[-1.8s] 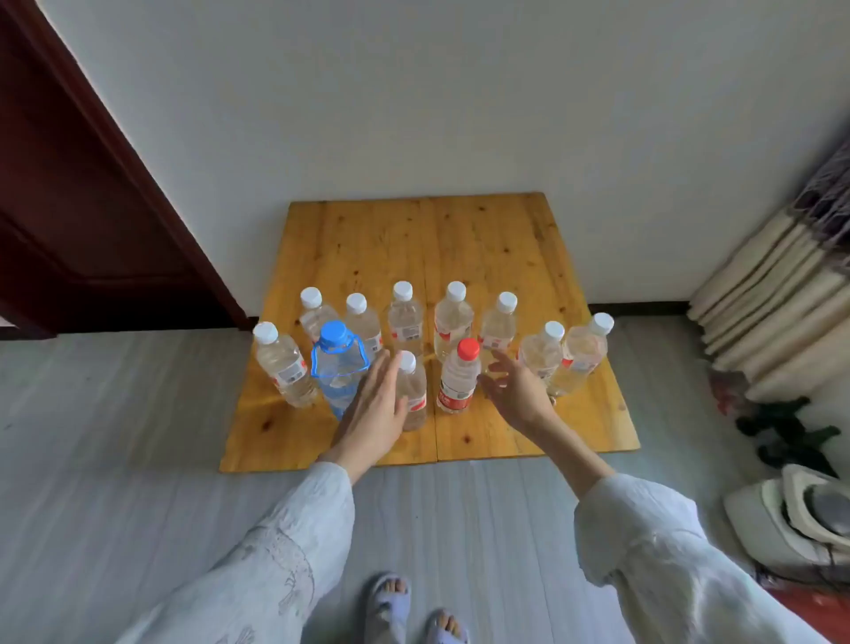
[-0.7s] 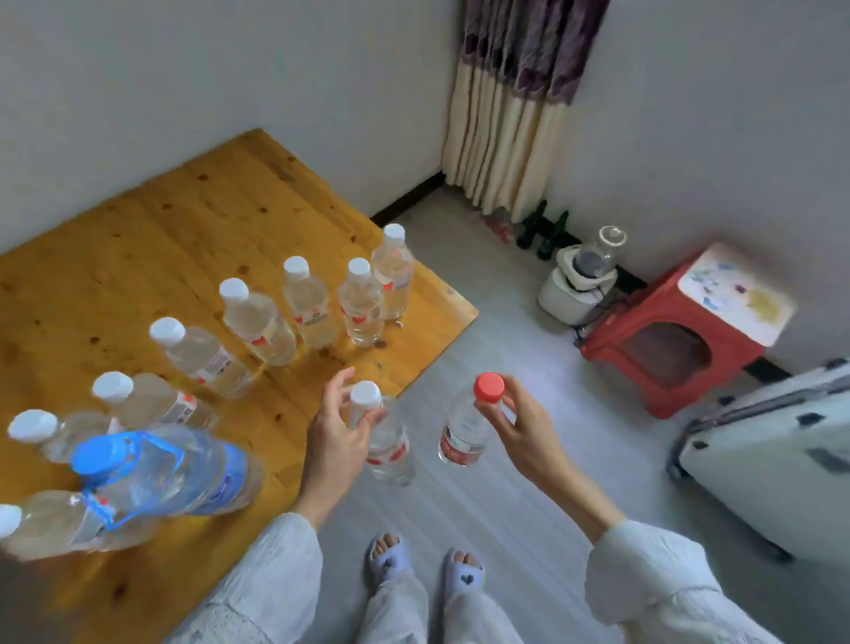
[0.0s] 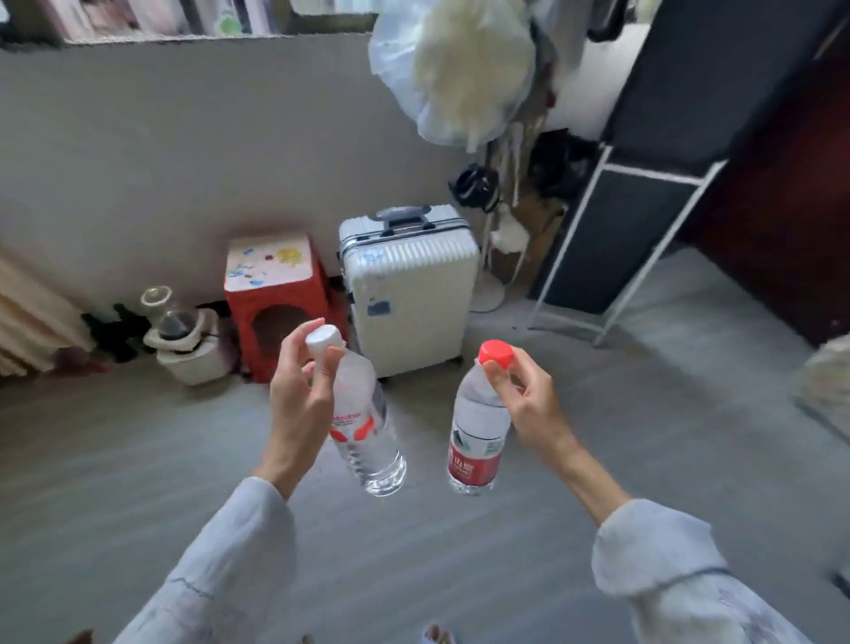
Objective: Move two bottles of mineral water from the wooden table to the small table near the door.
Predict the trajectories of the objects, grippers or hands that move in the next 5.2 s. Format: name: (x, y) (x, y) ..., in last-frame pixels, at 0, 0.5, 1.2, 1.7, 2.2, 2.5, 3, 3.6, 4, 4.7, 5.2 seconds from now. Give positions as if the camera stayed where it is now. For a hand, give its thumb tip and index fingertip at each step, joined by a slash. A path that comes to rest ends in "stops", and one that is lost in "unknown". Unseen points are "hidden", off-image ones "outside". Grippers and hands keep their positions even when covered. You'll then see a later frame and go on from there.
white-capped water bottle with red and white label: (359, 414) (763, 339) outside outside outside outside outside outside outside outside outside
red-capped water bottle: (479, 420) outside outside outside outside outside outside outside outside outside outside
left hand: (339, 345)/(335, 320) (803, 274)/(804, 264) outside outside outside outside outside outside outside outside outside
right hand: (479, 363)/(475, 360) outside outside outside outside outside outside outside outside outside outside

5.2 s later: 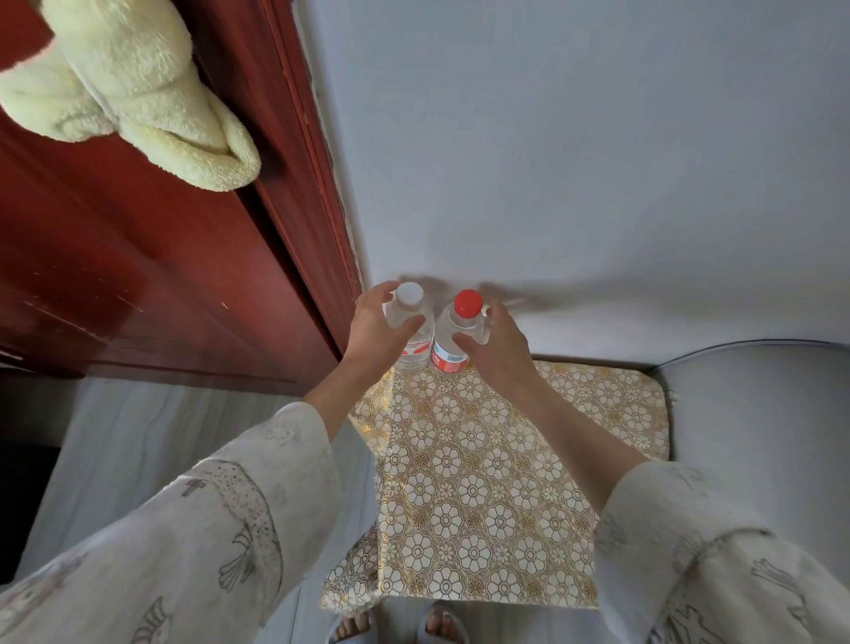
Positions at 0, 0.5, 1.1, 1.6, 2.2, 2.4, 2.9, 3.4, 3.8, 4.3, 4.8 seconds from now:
white-capped water bottle with red and white label: (410, 325) (391, 338) stops
red-capped water bottle: (457, 332) (437, 344) stops
left hand: (421, 314)/(397, 278) (365, 361)/(337, 325) unknown
right hand: (451, 336)/(482, 289) (444, 388)/(454, 369) unknown

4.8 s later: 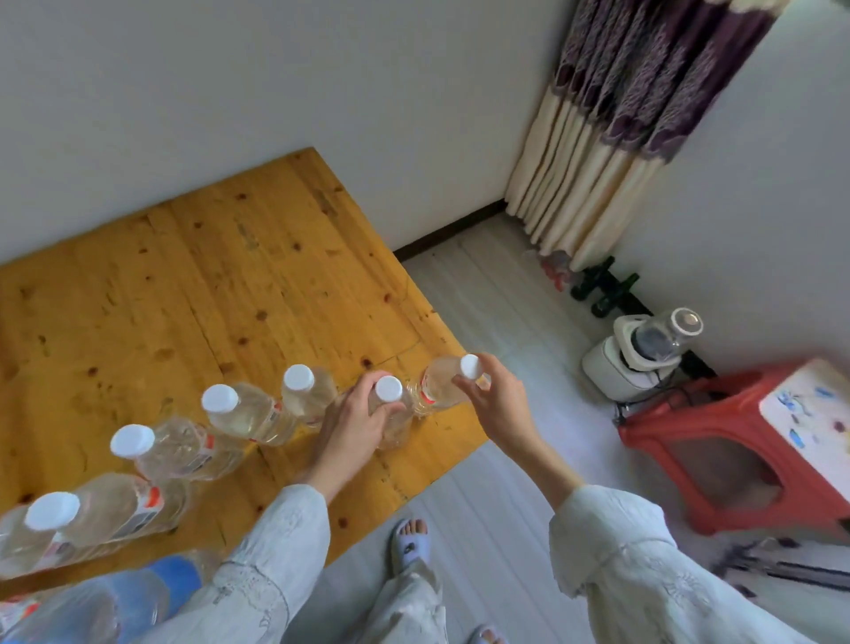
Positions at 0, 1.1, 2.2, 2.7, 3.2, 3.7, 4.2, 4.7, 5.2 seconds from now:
white-capped clear water bottle: (392, 412) outside hidden hidden hidden hidden hidden hidden hidden
white-capped clear water bottle: (442, 384) outside hidden hidden hidden hidden hidden hidden hidden

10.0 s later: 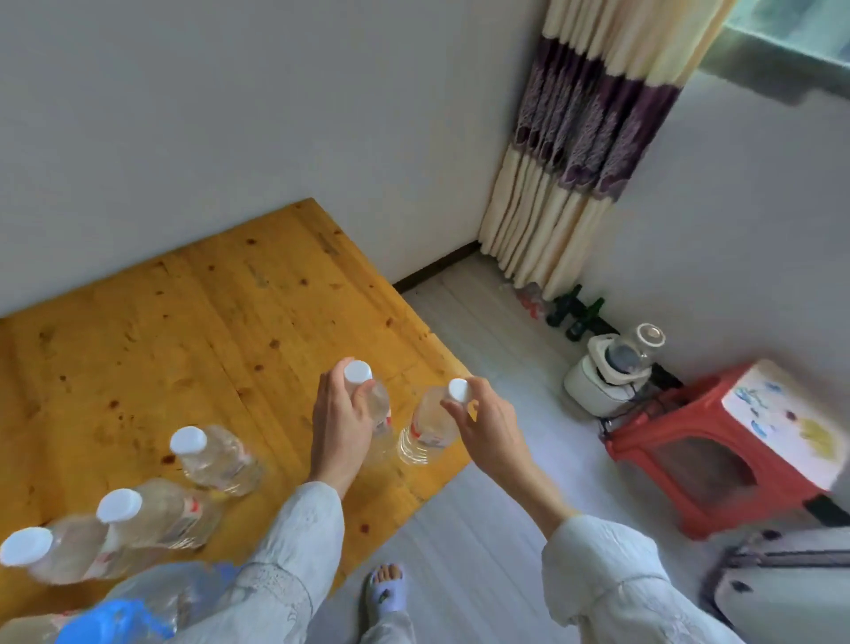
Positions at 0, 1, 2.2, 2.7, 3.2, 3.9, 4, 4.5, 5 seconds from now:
white-capped clear water bottle: (372, 409) outside hidden hidden hidden hidden hidden hidden hidden

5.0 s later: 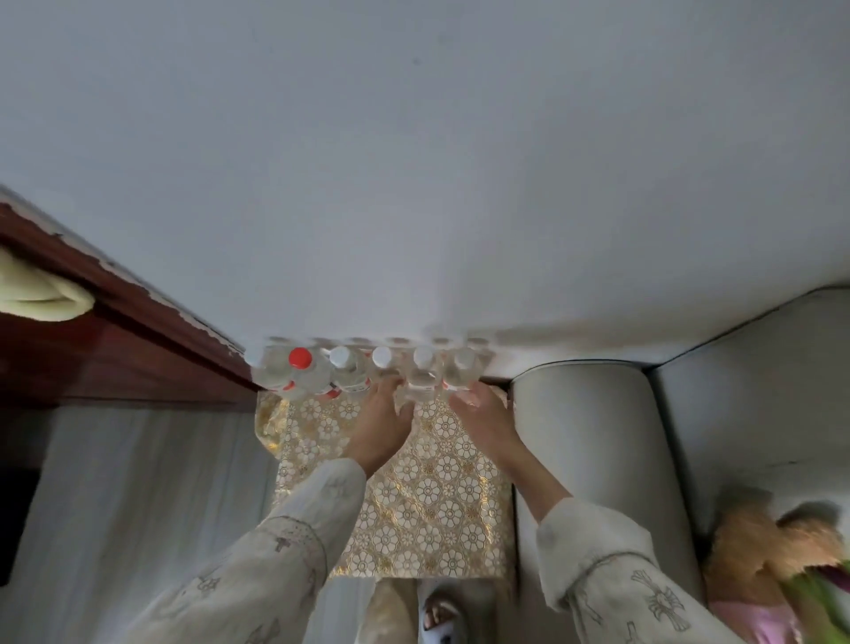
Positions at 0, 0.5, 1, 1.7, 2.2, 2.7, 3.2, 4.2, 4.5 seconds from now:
left hand: (412, 400)/(403, 376) outside unknown
right hand: (448, 390)/(454, 377) outside unknown

